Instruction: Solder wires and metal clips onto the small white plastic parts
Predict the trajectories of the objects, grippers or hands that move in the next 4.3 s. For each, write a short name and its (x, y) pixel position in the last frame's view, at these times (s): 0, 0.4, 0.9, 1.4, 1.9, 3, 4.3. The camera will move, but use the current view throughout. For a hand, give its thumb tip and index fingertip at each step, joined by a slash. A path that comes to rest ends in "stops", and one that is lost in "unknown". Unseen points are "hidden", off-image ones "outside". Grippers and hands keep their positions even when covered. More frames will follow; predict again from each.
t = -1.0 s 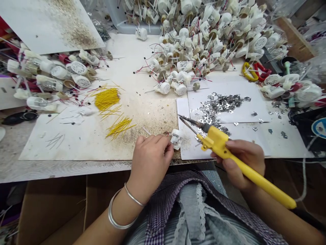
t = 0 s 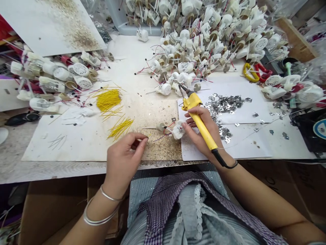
yellow soldering iron: (200, 122) (191, 128) (184, 136) (187, 135) (190, 133) (224, 168) (218, 122)
white plastic part with wires: (178, 131) (172, 130) (169, 133) (170, 134) (173, 131) (169, 130) (172, 127)
thin yellow wire: (149, 139) (173, 141) hidden hidden hidden hidden hidden
left hand: (146, 140)/(147, 139) (170, 144)/(173, 142) (168, 141)/(170, 143) (141, 135)/(141, 126) (170, 140)/(172, 140) (162, 137)/(163, 138) (162, 140)/(163, 139)
right hand: (184, 126)/(188, 114) (179, 132)/(180, 121) (176, 140)/(171, 133) (178, 140)/(175, 130) (178, 140)/(179, 126) (212, 168)/(213, 159) (213, 125)/(209, 118)

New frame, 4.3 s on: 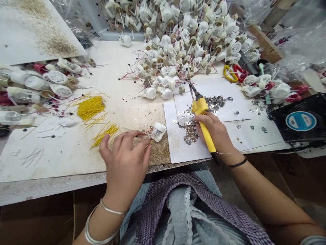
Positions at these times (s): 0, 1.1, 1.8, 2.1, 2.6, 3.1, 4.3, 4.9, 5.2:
yellow soldering iron: (203, 122) (237, 175) (228, 181) (213, 163) (195, 142) (197, 140) (196, 138) (201, 138) (196, 138)
white plastic part with wires: (149, 93) (149, 93) (149, 93) (149, 93) (149, 93) (149, 93) (149, 93) (149, 93) (146, 102)
left hand: (149, 145)/(150, 144) (174, 146)/(173, 147) (175, 146)/(171, 150) (173, 146)/(172, 150) unknown
right hand: (199, 126)/(194, 120) (225, 177)/(227, 168) (218, 180)/(212, 176) unknown

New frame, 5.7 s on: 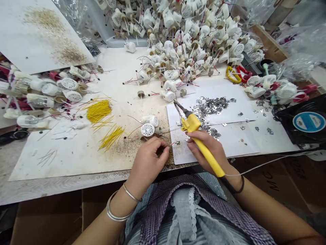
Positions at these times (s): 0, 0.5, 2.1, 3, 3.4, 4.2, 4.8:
yellow soldering iron: (199, 140) (230, 169) (223, 156) (179, 146) (184, 143) (195, 146) (223, 183)
white plastic part with wires: (148, 130) (149, 130) (149, 130) (166, 149) (172, 148) (170, 146) (170, 145)
small metal clip: (178, 143) (178, 143) (178, 143) (168, 177) (172, 178) hidden hidden
left hand: (167, 148)/(168, 151) (172, 149)/(170, 153) (172, 147)/(170, 151) (158, 167)/(159, 171) (164, 167)/(165, 174) (162, 156)/(163, 158) (162, 154)/(163, 158)
right hand: (191, 146)/(188, 138) (220, 169)/(220, 158) (213, 158)/(214, 145) (174, 153)/(166, 145) (173, 151)/(174, 139) (184, 155)/(181, 146) (215, 183)/(212, 176)

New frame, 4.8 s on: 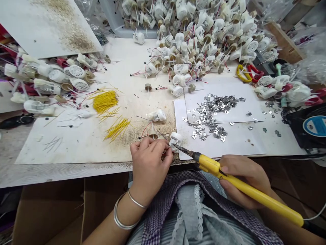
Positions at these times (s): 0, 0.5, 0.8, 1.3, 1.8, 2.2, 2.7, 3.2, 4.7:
yellow soldering iron: (232, 179) (225, 159) (221, 148) (191, 136) (197, 135) (194, 136) (196, 142) (219, 152) (242, 158)
white plastic part with wires: (175, 140) (176, 141) (176, 141) (176, 142) (178, 139) (175, 140) (171, 140) (167, 141) (167, 141)
thin yellow wire: hidden hidden hidden (123, 128) (124, 130) (162, 137) hidden hidden hidden
left hand: (168, 148)/(169, 151) (168, 148)/(169, 151) (166, 146)/(165, 147) (122, 129)/(122, 131) (124, 131)/(125, 133) (160, 138)/(161, 136) (169, 141)/(169, 142) (165, 150)/(164, 154) (162, 148)/(162, 153)

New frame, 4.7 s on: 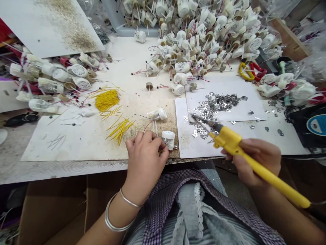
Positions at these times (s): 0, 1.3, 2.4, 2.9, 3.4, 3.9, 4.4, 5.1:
yellow soldering iron: (243, 157) (242, 155) (252, 177) (208, 133) (204, 132) (206, 131) (216, 135) (239, 173)
white plastic part with wires: (168, 140) (170, 128) (170, 128) hidden hidden hidden hidden hidden
white plastic part with wires: (159, 114) (159, 114) (159, 114) (159, 114) (159, 114) (159, 114) (160, 117) (160, 121)
left hand: (163, 146)/(163, 151) (182, 146)/(180, 147) (183, 144)/(181, 146) unknown
right hand: (232, 156)/(242, 142) (228, 152)/(224, 148) (237, 174)/(243, 162) (201, 138)/(199, 131) (197, 134)/(194, 129) (198, 133)/(195, 128) (207, 138)/(206, 131) (227, 170)/(227, 160)

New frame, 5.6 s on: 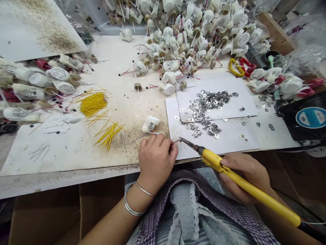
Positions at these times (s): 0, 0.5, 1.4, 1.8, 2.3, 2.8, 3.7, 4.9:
yellow soldering iron: (234, 177) (209, 156) (174, 128) (201, 147) (212, 178) (211, 152) (188, 122) (183, 143)
white plastic part with wires: (150, 124) (151, 128) (162, 136) (162, 140) (163, 139) (163, 140) (169, 131) (159, 134)
small metal clip: (180, 140) (181, 150) hidden hidden hidden hidden hidden hidden
left hand: (173, 143)/(171, 148) (167, 151)/(168, 155) (147, 157)/(149, 158) (155, 146)/(155, 150) (155, 146)/(156, 151) (155, 146)/(155, 151) (131, 138)/(135, 137) (151, 141)/(151, 144)

